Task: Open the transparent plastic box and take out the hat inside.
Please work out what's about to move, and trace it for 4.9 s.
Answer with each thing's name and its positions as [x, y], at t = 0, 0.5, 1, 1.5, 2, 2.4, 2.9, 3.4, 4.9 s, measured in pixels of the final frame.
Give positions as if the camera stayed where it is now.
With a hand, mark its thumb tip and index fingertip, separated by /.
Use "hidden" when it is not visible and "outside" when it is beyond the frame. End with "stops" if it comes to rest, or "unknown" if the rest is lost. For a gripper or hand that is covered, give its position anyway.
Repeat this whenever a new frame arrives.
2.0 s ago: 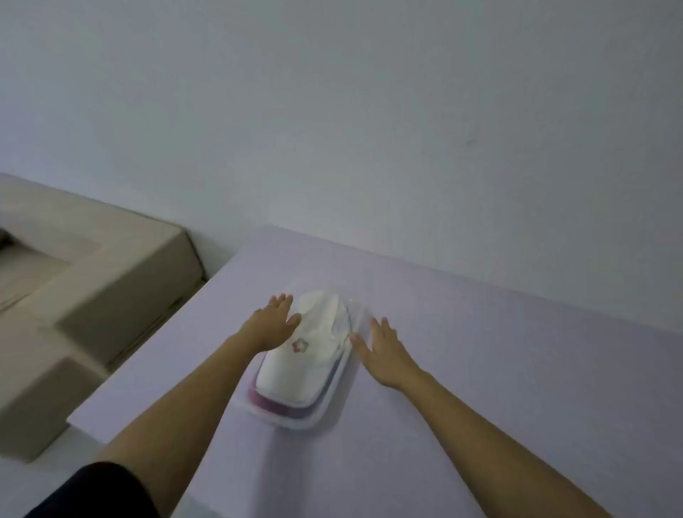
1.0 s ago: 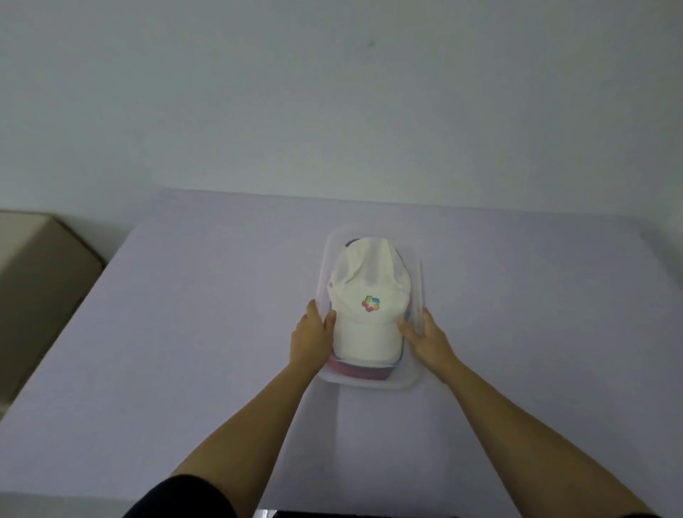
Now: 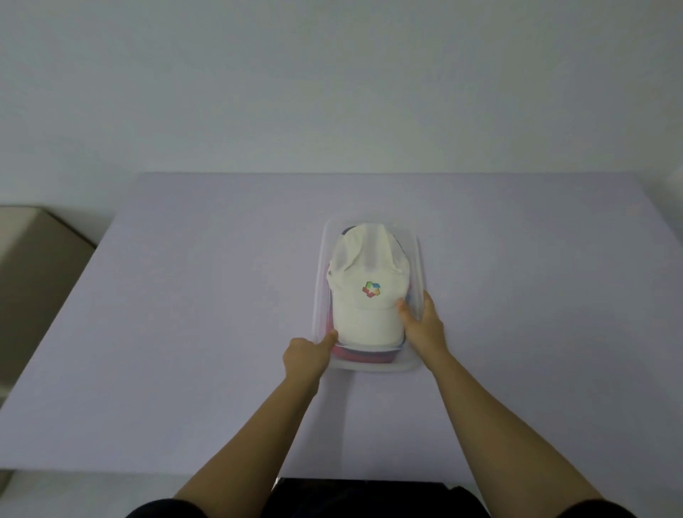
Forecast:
transparent plastic lid: [369, 293] [371, 283] [279, 251] [276, 298] stops
white cap with colorful logo: [369, 287] [370, 287] [370, 287] [370, 287] [370, 287] [368, 286] [371, 281] [459, 212] [475, 231]
red cap with black patch: [362, 356] [359, 355] [356, 355] [356, 355] [356, 355] [356, 355] [356, 355] [356, 355] [369, 300]
left hand: [334, 329]/[319, 354] [340, 321]/[320, 326] [233, 293]/[220, 280] [230, 334]/[220, 320] [234, 337]/[223, 327] [341, 290]/[329, 265] [356, 269]/[338, 265] [450, 194]/[441, 191] [352, 257]/[339, 261]
right hand: [399, 299]/[423, 290] [425, 283]/[419, 288] [414, 315]/[426, 293] [417, 315]/[428, 293] [412, 318]/[425, 293] [376, 345]/[377, 285] [394, 343]/[373, 287] [466, 275]/[475, 230] [389, 270]/[397, 277]

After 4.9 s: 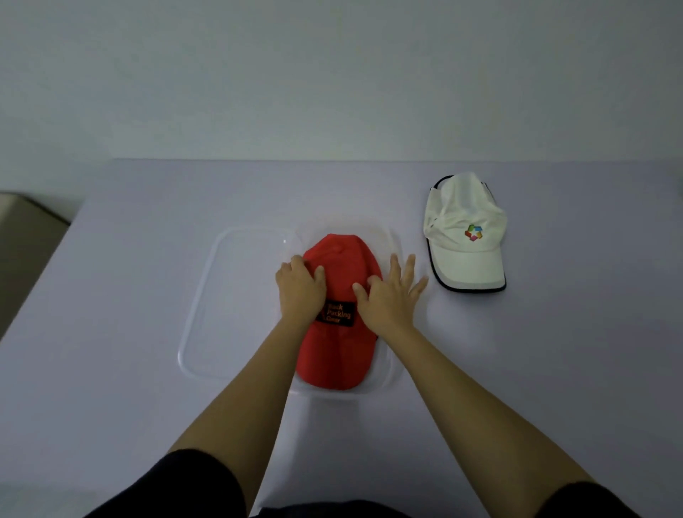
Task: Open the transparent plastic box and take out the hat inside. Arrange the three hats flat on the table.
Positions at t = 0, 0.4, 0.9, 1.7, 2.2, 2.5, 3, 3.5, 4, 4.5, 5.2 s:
white cap with colorful logo: [466, 232] [466, 232] [466, 232] [467, 241] [468, 250] stops
red cap with black patch: [338, 311] [362, 278] [605, 280] [562, 247] [565, 255] stops
dark gray cap with maroon brim: hidden [345, 302] [345, 302] [345, 302] [345, 302] [338, 315] [331, 304] [494, 371] [496, 395] [489, 397] [479, 388]
left hand: [317, 265]/[305, 268] [357, 220]/[348, 220] [612, 237]/[584, 233] [511, 251]/[499, 221] [449, 243]/[430, 216] [327, 287]/[298, 276] [312, 266]/[301, 267] [490, 338]/[464, 330] [476, 365]/[448, 338] [504, 474]/[485, 405] [473, 460]/[484, 415]
right hand: [358, 281]/[369, 287] [418, 245]/[419, 239] outside/[674, 244] [560, 268]/[591, 251] [488, 262]/[511, 235] [351, 301]/[360, 267] [337, 284]/[344, 253] [505, 369]/[556, 340] [505, 394]/[520, 353] [528, 469]/[520, 393] [515, 468]/[528, 421]

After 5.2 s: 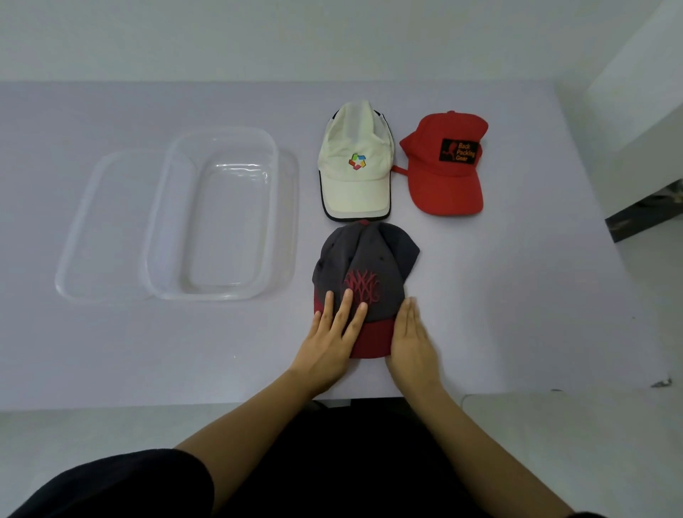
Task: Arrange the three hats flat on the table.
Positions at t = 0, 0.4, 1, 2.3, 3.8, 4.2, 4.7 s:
dark gray cap with maroon brim: [362, 286] [352, 279] [361, 271] [363, 238] [359, 256] [356, 260] [350, 277]
left hand: [347, 343]/[357, 304] [340, 330]/[346, 287] [336, 328]/[344, 275] [330, 274]/[327, 229] [342, 308]/[330, 258] [338, 312]/[326, 260] [318, 351]/[333, 290]
right hand: [390, 350]/[402, 311] [388, 323]/[389, 320] [394, 323]/[392, 275] [396, 273]/[403, 232] [369, 310]/[385, 255] [372, 318]/[383, 262] [396, 345]/[377, 289]

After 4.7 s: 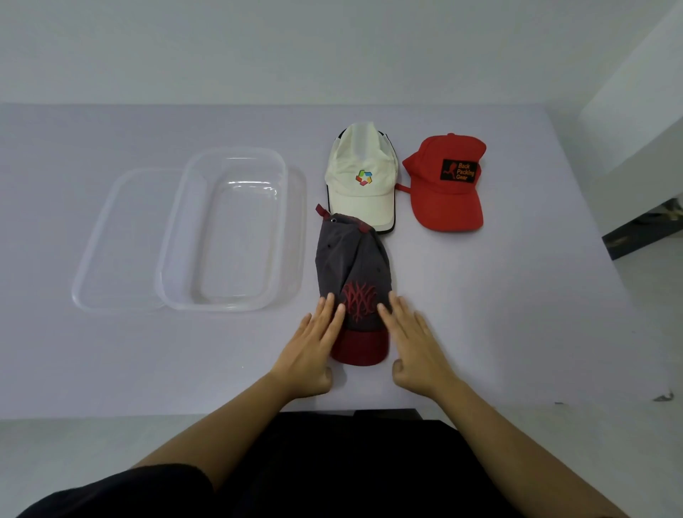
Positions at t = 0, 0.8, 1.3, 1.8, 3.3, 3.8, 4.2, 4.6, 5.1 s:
red cap with black patch: [446, 181] [446, 181] [446, 181] [446, 181] [446, 181] [453, 180] [455, 189] [460, 229] [463, 234]
dark gray cap with maroon brim: [355, 289] [354, 299] [351, 291] [350, 280] [356, 273] stops
left hand: [324, 362]/[339, 302] [356, 269]/[354, 269] [350, 257]/[350, 252] [328, 239]/[323, 230] [391, 216]/[387, 207] [434, 236]/[437, 199] [441, 234]/[438, 205] [450, 270]/[431, 232] [465, 270]/[436, 234]
right hand: [400, 356]/[381, 300] [360, 317]/[374, 272] [375, 289]/[366, 258] [389, 252]/[392, 249] [448, 239]/[454, 206] [469, 229]/[478, 209] [472, 248]/[482, 211] [480, 276]/[484, 240] [469, 277]/[480, 246]

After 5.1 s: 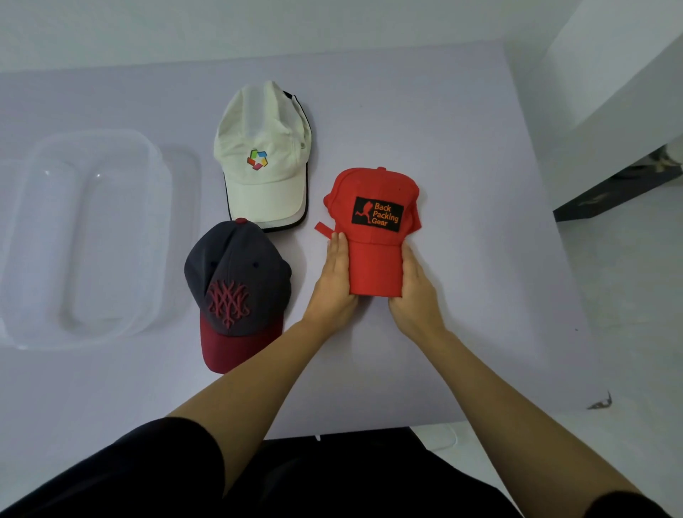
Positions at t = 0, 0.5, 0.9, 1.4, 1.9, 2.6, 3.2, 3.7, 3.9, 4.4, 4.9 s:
red cap with black patch: [375, 228] [375, 226] [371, 225] [356, 233] [373, 256] [374, 265] [373, 273] [371, 263] stops
left hand: [376, 273]/[344, 229] [371, 258]/[348, 227] [347, 282]/[333, 220] [315, 201]/[304, 203] [324, 215]/[322, 216] [319, 232]/[315, 232] [357, 217]/[352, 229] [318, 251]/[324, 233] [336, 242]/[337, 237] [320, 228]/[318, 241] [346, 334]/[331, 269]
right hand: [386, 279]/[401, 239] [375, 269]/[385, 235] [392, 273]/[400, 228] [399, 311]/[405, 233] [408, 234]/[403, 233] [433, 247]/[418, 240] [422, 222]/[414, 238] [416, 269]/[419, 247] [414, 256]/[413, 257] [430, 252]/[431, 252] [403, 346]/[415, 289]

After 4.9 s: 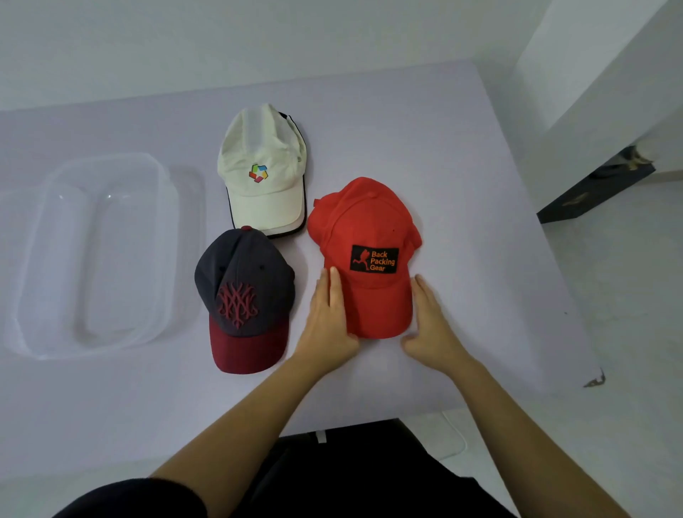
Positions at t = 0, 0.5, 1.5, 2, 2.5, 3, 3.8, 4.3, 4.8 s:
red cap with black patch: [367, 257] [369, 251] [365, 264] [358, 254] [375, 277] [392, 284] [365, 302] [367, 297] [364, 291]
left hand: [349, 328]/[332, 268] [360, 312]/[333, 269] [365, 203]/[348, 175] [374, 195]/[380, 211] [397, 189]/[399, 209] [363, 235]/[368, 245] [335, 246]/[333, 241] [323, 253]/[328, 265] [311, 242]/[315, 241]
right hand: [403, 336]/[411, 284] [393, 318]/[403, 277] [401, 318]/[383, 282] [403, 318]/[386, 264] [412, 218]/[412, 240] [451, 206]/[430, 245] [419, 239]/[410, 251] [407, 253]/[402, 267] [411, 238]/[405, 240]

